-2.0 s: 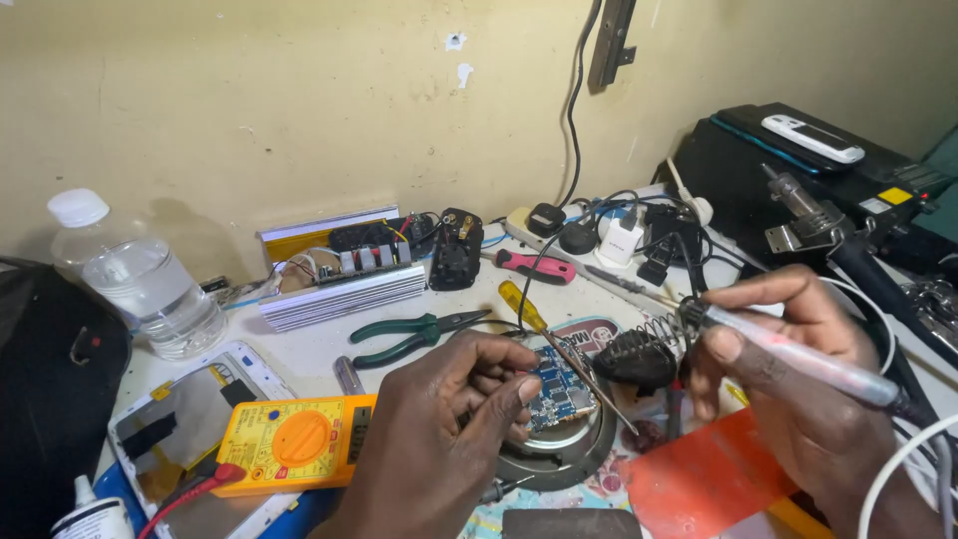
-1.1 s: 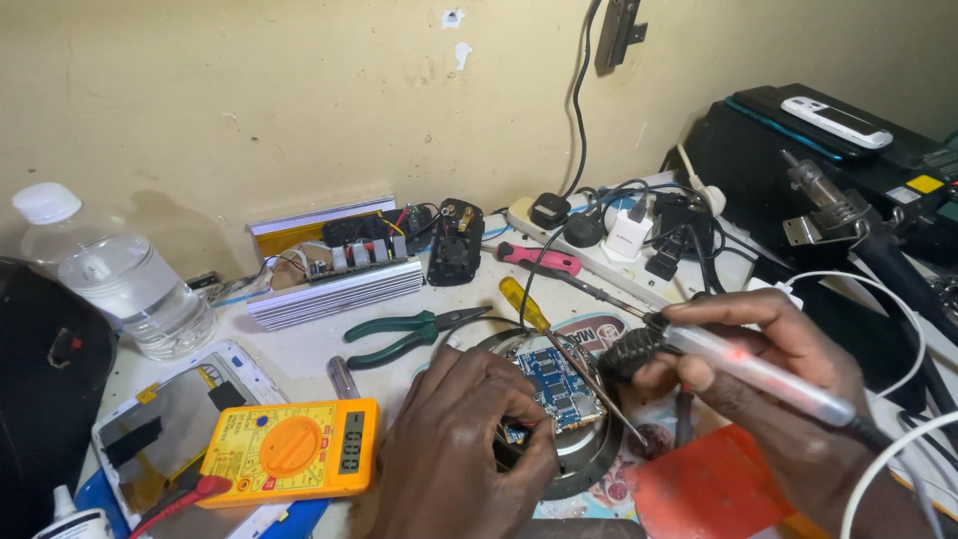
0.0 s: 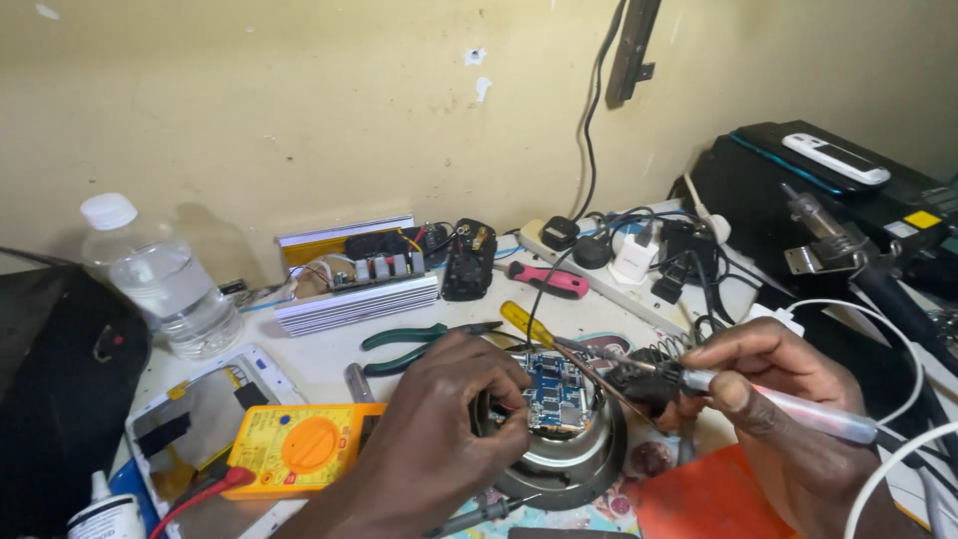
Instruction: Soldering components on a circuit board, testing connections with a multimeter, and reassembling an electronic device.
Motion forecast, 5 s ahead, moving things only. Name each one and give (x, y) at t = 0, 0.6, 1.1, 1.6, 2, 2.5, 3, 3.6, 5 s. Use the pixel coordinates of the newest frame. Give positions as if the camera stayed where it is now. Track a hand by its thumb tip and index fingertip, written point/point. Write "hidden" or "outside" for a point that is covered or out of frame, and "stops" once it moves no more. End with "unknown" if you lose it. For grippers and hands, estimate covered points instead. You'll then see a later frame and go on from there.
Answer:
soldering iron with translucent handle: (726, 389) (706, 414) (706, 425) (704, 430) (701, 432) (699, 434) (697, 437) (694, 438) (723, 352)
right hand: (723, 393)/(699, 366) (694, 420)/(697, 393) (685, 427)/(693, 410) (686, 439)/(693, 416) (681, 440)/(693, 420) (681, 447)/(691, 423) (679, 445)/(692, 427) (680, 450)/(679, 427) (731, 350)/(695, 326)

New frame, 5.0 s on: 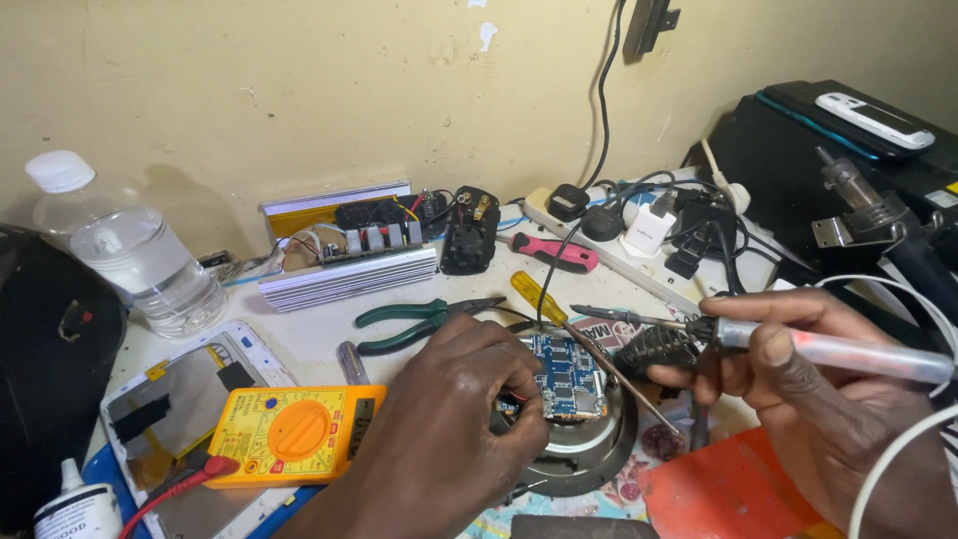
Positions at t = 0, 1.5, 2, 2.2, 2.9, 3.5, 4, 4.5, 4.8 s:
soldering iron with translucent handle: (753, 335) (734, 405) (725, 406) (724, 409) (723, 405) (729, 403) (722, 405) (728, 400) (718, 401)
right hand: (765, 335)/(720, 306) (713, 406)/(706, 392) (702, 408)/(693, 399) (699, 418)/(693, 403) (700, 402)/(693, 391) (705, 402)/(695, 384) (699, 404)/(685, 396) (698, 395)/(699, 387) (691, 394)/(684, 389)

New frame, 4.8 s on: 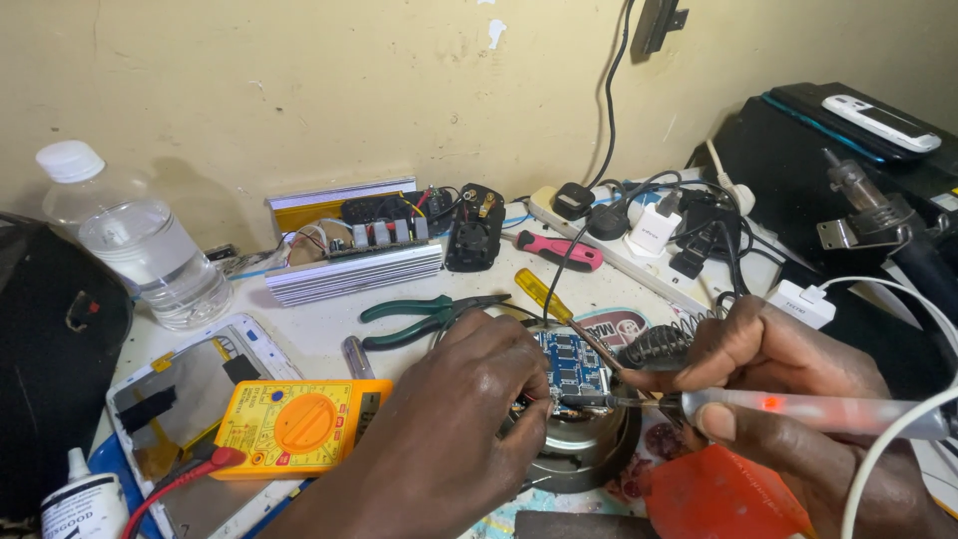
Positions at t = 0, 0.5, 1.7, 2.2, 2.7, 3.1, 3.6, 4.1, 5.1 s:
soldering iron with translucent handle: (728, 403) (728, 408) (804, 390) (853, 327) (783, 360) (800, 327) (868, 320) (848, 326) (805, 399)
blue circuit board: (557, 373) (560, 373) (561, 375) (563, 374) (584, 371) (608, 346) (657, 328) (646, 364) (503, 346)
left hand: (538, 406)/(537, 408) (539, 405)/(536, 413) (517, 350)/(518, 355) (551, 426)/(554, 341) (577, 426)/(575, 319) (596, 420)/(605, 281) (562, 394)/(600, 276) (619, 406)/(601, 299) (552, 349)/(478, 335)
right hand: (700, 395)/(693, 390) (702, 404)/(687, 402) (795, 372)/(772, 349) (844, 315)/(842, 296) (752, 339)/(715, 306) (650, 423)/(783, 261) (704, 410)/(855, 240) (722, 456)/(832, 266) (819, 404)/(764, 345)

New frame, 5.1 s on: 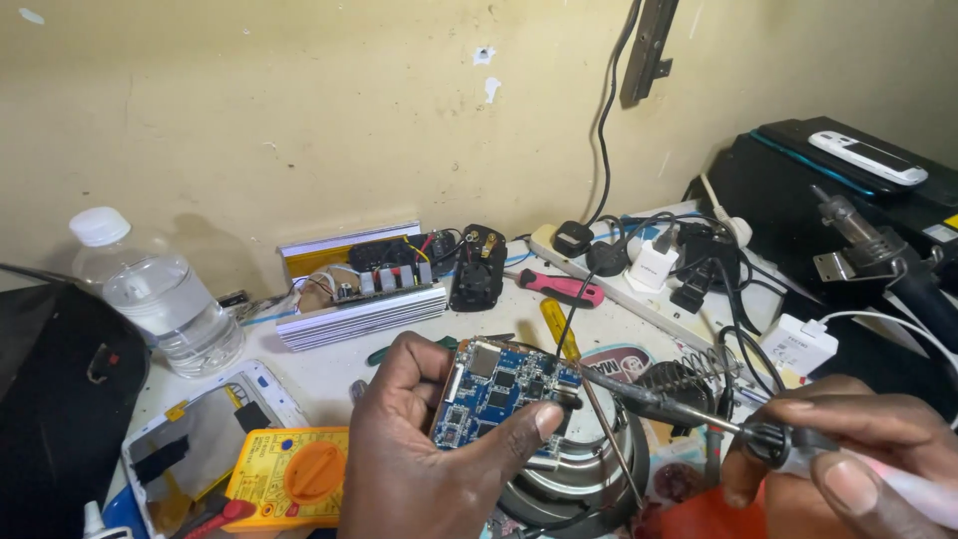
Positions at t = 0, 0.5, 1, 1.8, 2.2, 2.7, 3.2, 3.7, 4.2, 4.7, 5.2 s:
soldering iron with translucent handle: (808, 452) (758, 472) (737, 489) (731, 500) (730, 505) (750, 495) (731, 498) (717, 506) (850, 393) outside outside
blue circuit board: (506, 401) (517, 394) (530, 395) (526, 393) (531, 394) (531, 393) (530, 396) (528, 394) (542, 410) (541, 406) (555, 423)
left hand: (554, 404)/(482, 390) (539, 398)/(502, 362) (552, 407)/(540, 347) (546, 408)/(534, 341) (546, 414)/(537, 345) (547, 414)/(536, 350) (549, 414)/(536, 348) (543, 411)/(536, 351) (526, 374)/(542, 370) (563, 417)/(526, 352) (570, 453)/(539, 371)
right hand: (823, 459)/(764, 395) (748, 505)/(732, 419) (751, 536)/(718, 442) outside/(713, 444) (751, 522)/(713, 440) (774, 507)/(732, 448) (737, 470)/(706, 458) outside/(709, 455) (818, 380)/(838, 359) outside outside

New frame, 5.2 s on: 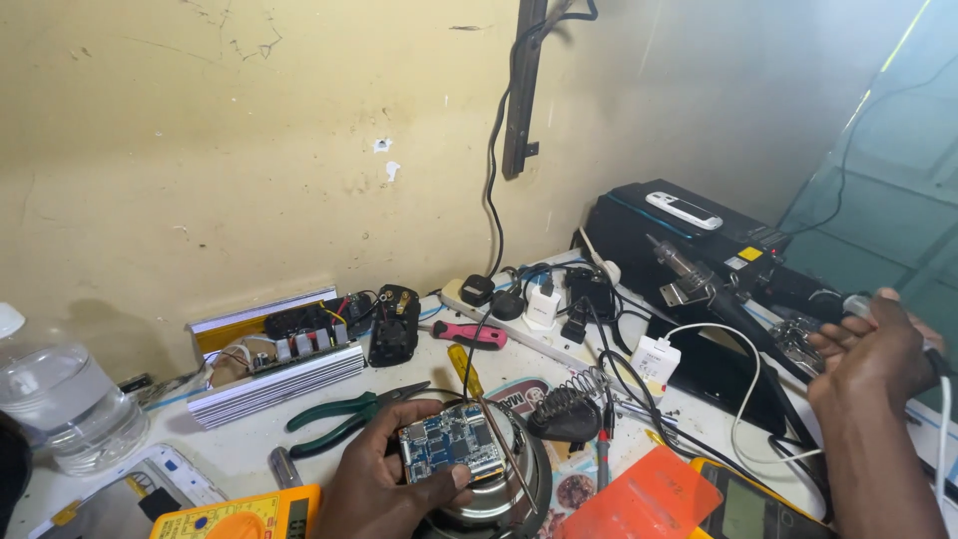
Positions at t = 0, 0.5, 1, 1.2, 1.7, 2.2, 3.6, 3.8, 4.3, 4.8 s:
soldering iron with translucent handle: (853, 305) (728, 299) (682, 358) (621, 372) (607, 393) stops
blue circuit board: (451, 446) (452, 453) (449, 450) (451, 445) (444, 454) (415, 480) (415, 480) (402, 499) (457, 459) (469, 444)
red multimeter probe: (603, 461) (603, 461) (603, 461) (603, 461) (603, 461) (603, 461) (555, 396) (443, 432) (526, 408) (537, 426)
black multimeter probe: hidden hidden hidden outside outside outside (392, 476) (367, 461) (351, 422) (398, 417)
left hand: (471, 474)/(444, 408) (472, 491)/(443, 404) (470, 489)/(442, 408) (471, 485)/(445, 403) (398, 486)/(406, 381) (329, 425)/(347, 383) (387, 470)/(397, 413) (388, 452)/(357, 410) (388, 402)/(425, 389) (447, 403)/(464, 387)
right hand: (885, 297)/(887, 309) (766, 280)/(770, 298) (718, 320)/(733, 348) (640, 340)/(645, 352) (625, 509)/(621, 522) outside (527, 402)/(504, 398) (437, 516)/(433, 448) (480, 481)/(499, 412) (536, 433)/(519, 395)

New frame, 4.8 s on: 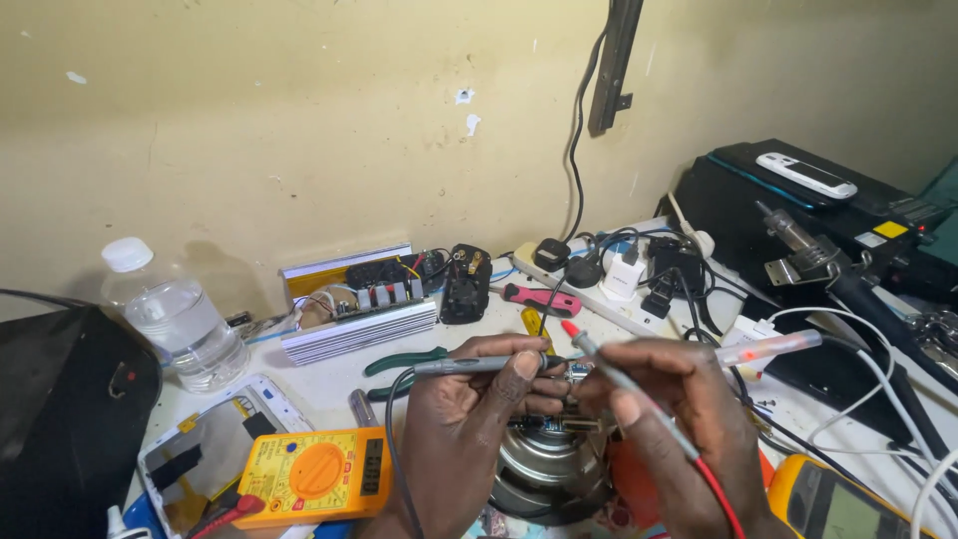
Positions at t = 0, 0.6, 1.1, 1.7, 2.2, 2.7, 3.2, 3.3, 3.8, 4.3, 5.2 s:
small yellow multimeter: (313, 475) (313, 475) (313, 475) (313, 475) (341, 461) (405, 367) (416, 384) (416, 384) (421, 384) (423, 385) (428, 390)
red multimeter probe: (626, 389) (600, 406) (591, 414) (605, 386) (706, 364) (713, 364) (705, 362) (703, 363) (678, 371) (669, 381) (506, 435)
black multimeter probe: (479, 365) (467, 366) (465, 363) (580, 435) (660, 366) (666, 364) (659, 366) (658, 366) (641, 378) (634, 387) (514, 476)
left hand: (530, 356)/(546, 343) (524, 355)/(535, 345) (519, 357)/(529, 347) (546, 463)/(565, 421) (373, 506)/(380, 406) (450, 343)/(376, 301) (385, 362)/(367, 347) (382, 372)/(380, 382) (415, 386)/(417, 362) (431, 380)/(406, 386) (419, 374)/(387, 406)
right hand: (626, 396)/(607, 356) (601, 418)/(597, 403) (580, 430)/(584, 426) (571, 453)/(568, 384) (667, 366)/(689, 360) (674, 364)/(704, 358) (661, 367)/(690, 358) (661, 368)/(693, 360) (639, 377)/(654, 370) (626, 386)/(644, 382) (484, 512)/(489, 481)

